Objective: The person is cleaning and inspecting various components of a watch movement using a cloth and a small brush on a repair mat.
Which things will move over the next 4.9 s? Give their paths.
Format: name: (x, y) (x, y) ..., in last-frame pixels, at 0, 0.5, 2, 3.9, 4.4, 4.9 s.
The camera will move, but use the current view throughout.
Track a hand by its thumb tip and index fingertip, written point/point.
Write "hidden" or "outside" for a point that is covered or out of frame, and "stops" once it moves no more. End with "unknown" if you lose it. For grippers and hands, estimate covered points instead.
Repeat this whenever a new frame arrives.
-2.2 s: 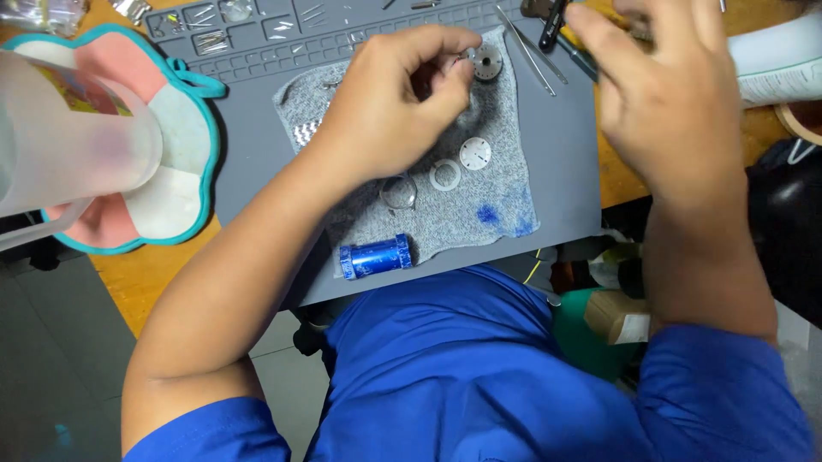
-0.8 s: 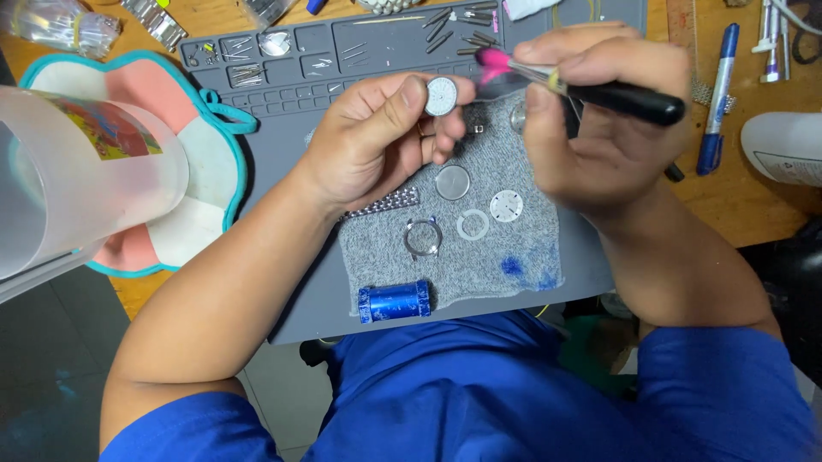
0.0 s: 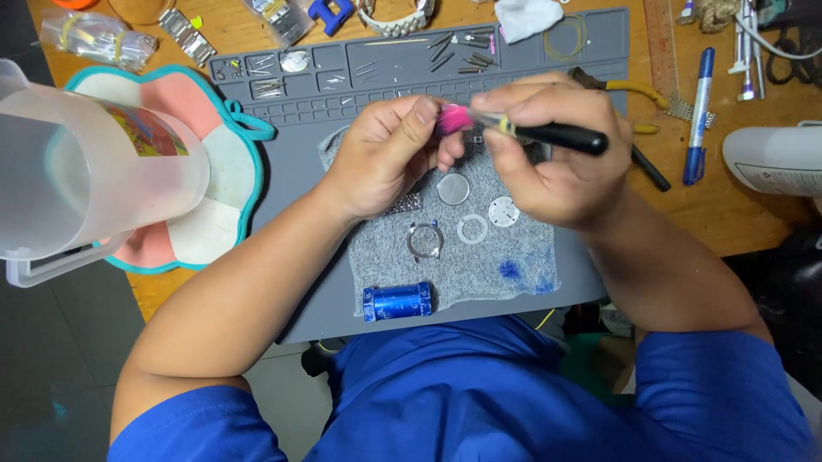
black-handled brush with pink bristles: (523, 130) (529, 134) (542, 105) hidden hidden (574, 97)
small round watch movement: (448, 112) (449, 107) (453, 125) hidden hidden (494, 190)
white round watch dial: (503, 212) (503, 212) (503, 212) (503, 212) (502, 219) (438, 116)
left hand: (433, 107)/(458, 138) (431, 109)/(466, 110) (464, 135)/(460, 101) (498, 203)/(508, 172) (503, 236)/(510, 199) (421, 117)/(466, 95)
right hand: (493, 129)/(528, 105) (494, 130)/(529, 108) (501, 110)/(528, 91) unknown

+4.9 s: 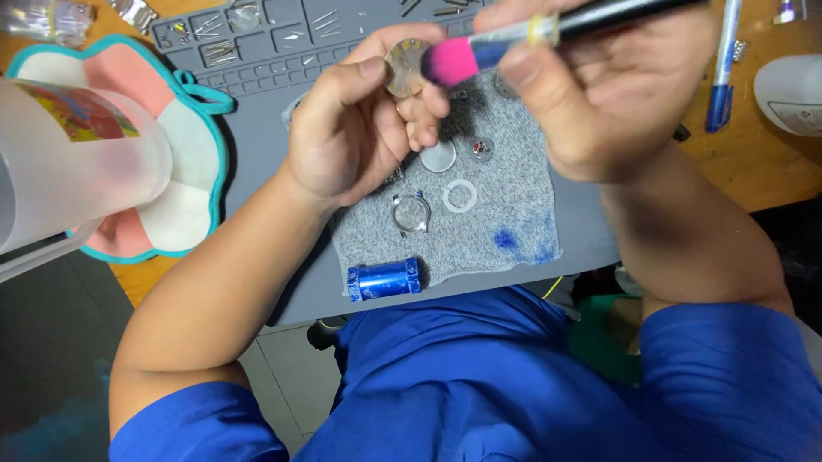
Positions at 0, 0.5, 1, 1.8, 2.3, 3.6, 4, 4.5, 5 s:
black-handled brush with pink bristles: (561, 27) (496, 68) (498, 99) (480, 96) (535, 44) (553, 81) (526, 73) (566, 72) (519, 95)
white round watch dial: (408, 68) (417, 64) (413, 71) (404, 57) (417, 64) (430, 88) (426, 73) (412, 72) (429, 88)
left hand: (380, 69)/(436, 38) (392, 76)/(444, 37) (389, 73)/(446, 51) (387, 69)/(431, 35) (413, 87)/(432, 17) (445, 104)/(433, 39) (450, 108)/(352, 3) (376, 66)/(434, 40) (409, 83)/(450, 58)
right hand: (507, 40)/(496, 29) (453, 64)/(486, 44) (447, 102)/(488, 81) (438, 101)/(464, 75) (484, 51)/(536, 20) (472, 87)/(535, 55) (452, 77)/(502, 54) (478, 68)/(539, 39) (450, 61)/(476, 63)

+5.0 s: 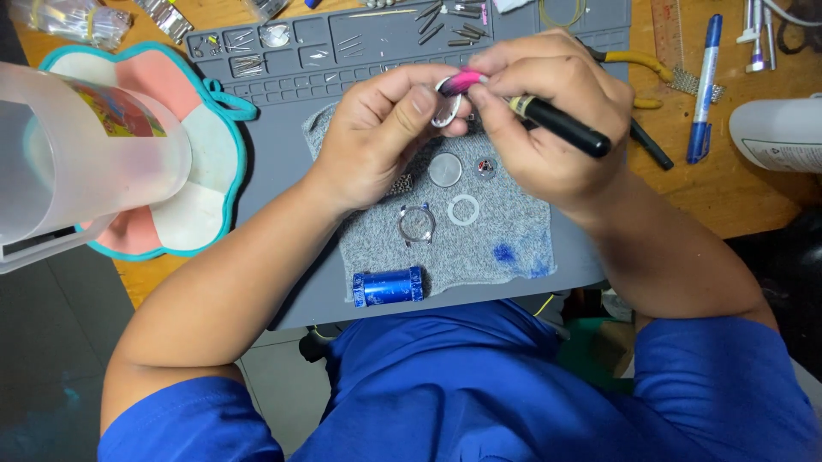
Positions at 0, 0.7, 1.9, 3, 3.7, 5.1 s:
black-handled brush with pink bristles: (529, 110) (541, 118) (526, 138) (537, 127) (528, 131) (515, 138)
white round watch dial: (446, 103) (457, 105) (449, 101) (459, 113) (448, 102) (445, 94)
left hand: (429, 96)/(465, 78) (444, 104)/(463, 83) (433, 94)/(470, 79) (446, 108)/(470, 89) (432, 100)/(463, 75) (427, 91)/(467, 67)
right hand: (469, 78)/(494, 81) (473, 82)/(509, 88) (454, 101)/(490, 113) (461, 93)/(498, 104) (464, 94)/(498, 107) (438, 130)/(470, 116)

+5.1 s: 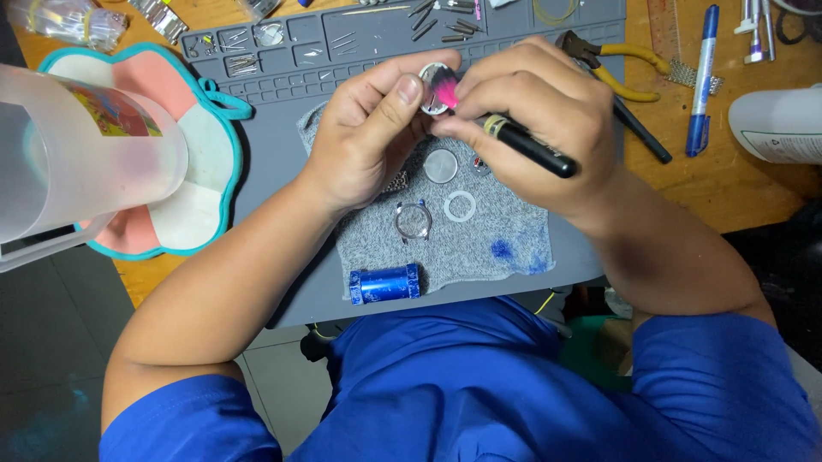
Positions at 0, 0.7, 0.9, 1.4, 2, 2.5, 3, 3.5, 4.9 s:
black-handled brush with pink bristles: (505, 131) (499, 119) (530, 102) (525, 105) (519, 101) (496, 103) (486, 123) (505, 104) (604, 83)
white round watch dial: (435, 89) (428, 85) (420, 84) (433, 84) (407, 87) (407, 76) (409, 75) (423, 87) (446, 98)
left hand: (416, 86)/(457, 61) (411, 82)/(445, 60) (401, 77)/(433, 81) (420, 94)/(444, 57) (392, 94)/(413, 55) (387, 76)/(424, 44) (389, 77)/(426, 38) (416, 106)/(426, 52) (448, 115)/(422, 40)
right hand: (428, 124)/(458, 110) (440, 121)/(437, 90) (468, 90)/(477, 64) (462, 91)/(465, 76) (461, 106)/(478, 78) (445, 105)/(452, 74) (435, 129)/(442, 103) (449, 105)/(458, 77) (552, 49)/(556, 53)

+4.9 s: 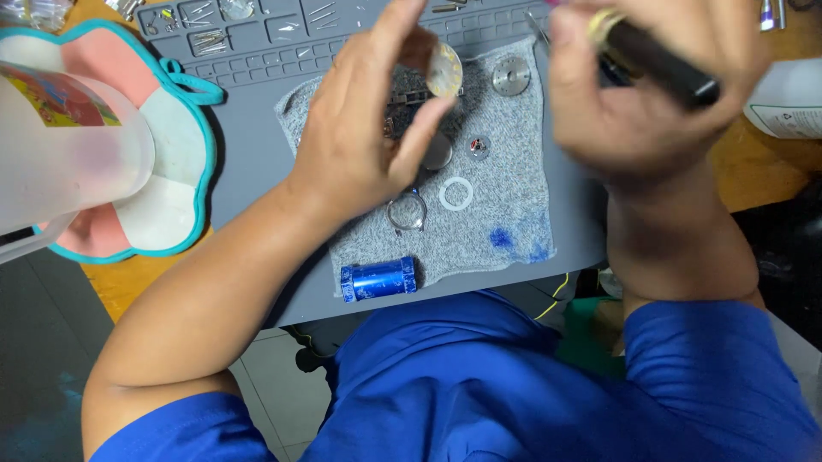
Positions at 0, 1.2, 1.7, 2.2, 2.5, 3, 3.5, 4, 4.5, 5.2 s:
small round watch movement: (479, 146) (482, 144) (489, 97) (473, 85) (476, 98) (466, 101) (467, 73) (462, 82) (459, 91) (457, 88)
white round watch dial: (444, 71) (423, 54) (425, 63) (434, 75) (438, 94) (431, 99) (445, 81) (448, 84) (439, 87) (440, 83)
left hand: (446, 92)/outside (430, 75)/outside (443, 84)/(382, 3) (450, 96)/(393, 17) (457, 125)/(391, 58) (448, 132)/(375, 80) (449, 125)/(426, 62) (414, 85)/(435, 96) (408, 91)/(433, 77) (407, 90)/(435, 74)
right hand: (570, 7)/(573, 13) (479, 150)/(494, 141) (462, 110)/(472, 74) (452, 111)/(471, 49) (462, 131)/(472, 63) (458, 132)/(461, 64) (453, 98)/(470, 39) (454, 98)/(465, 47) (445, 112)/(465, 57) (439, 115)/(498, 38)

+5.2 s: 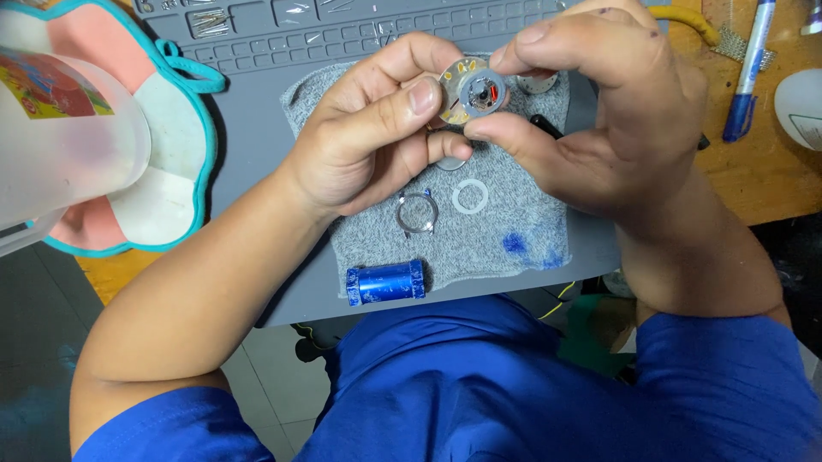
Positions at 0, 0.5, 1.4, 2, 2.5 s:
left hand: (431, 97)/(461, 79) (435, 101)/(462, 84) (444, 121)/(466, 87) (443, 118)/(467, 90) (441, 113)/(466, 90)
right hand: (462, 123)/(538, 44) (464, 108)/(510, 91) (483, 119)/(489, 122) (484, 113)/(486, 118) (478, 122)/(478, 115)

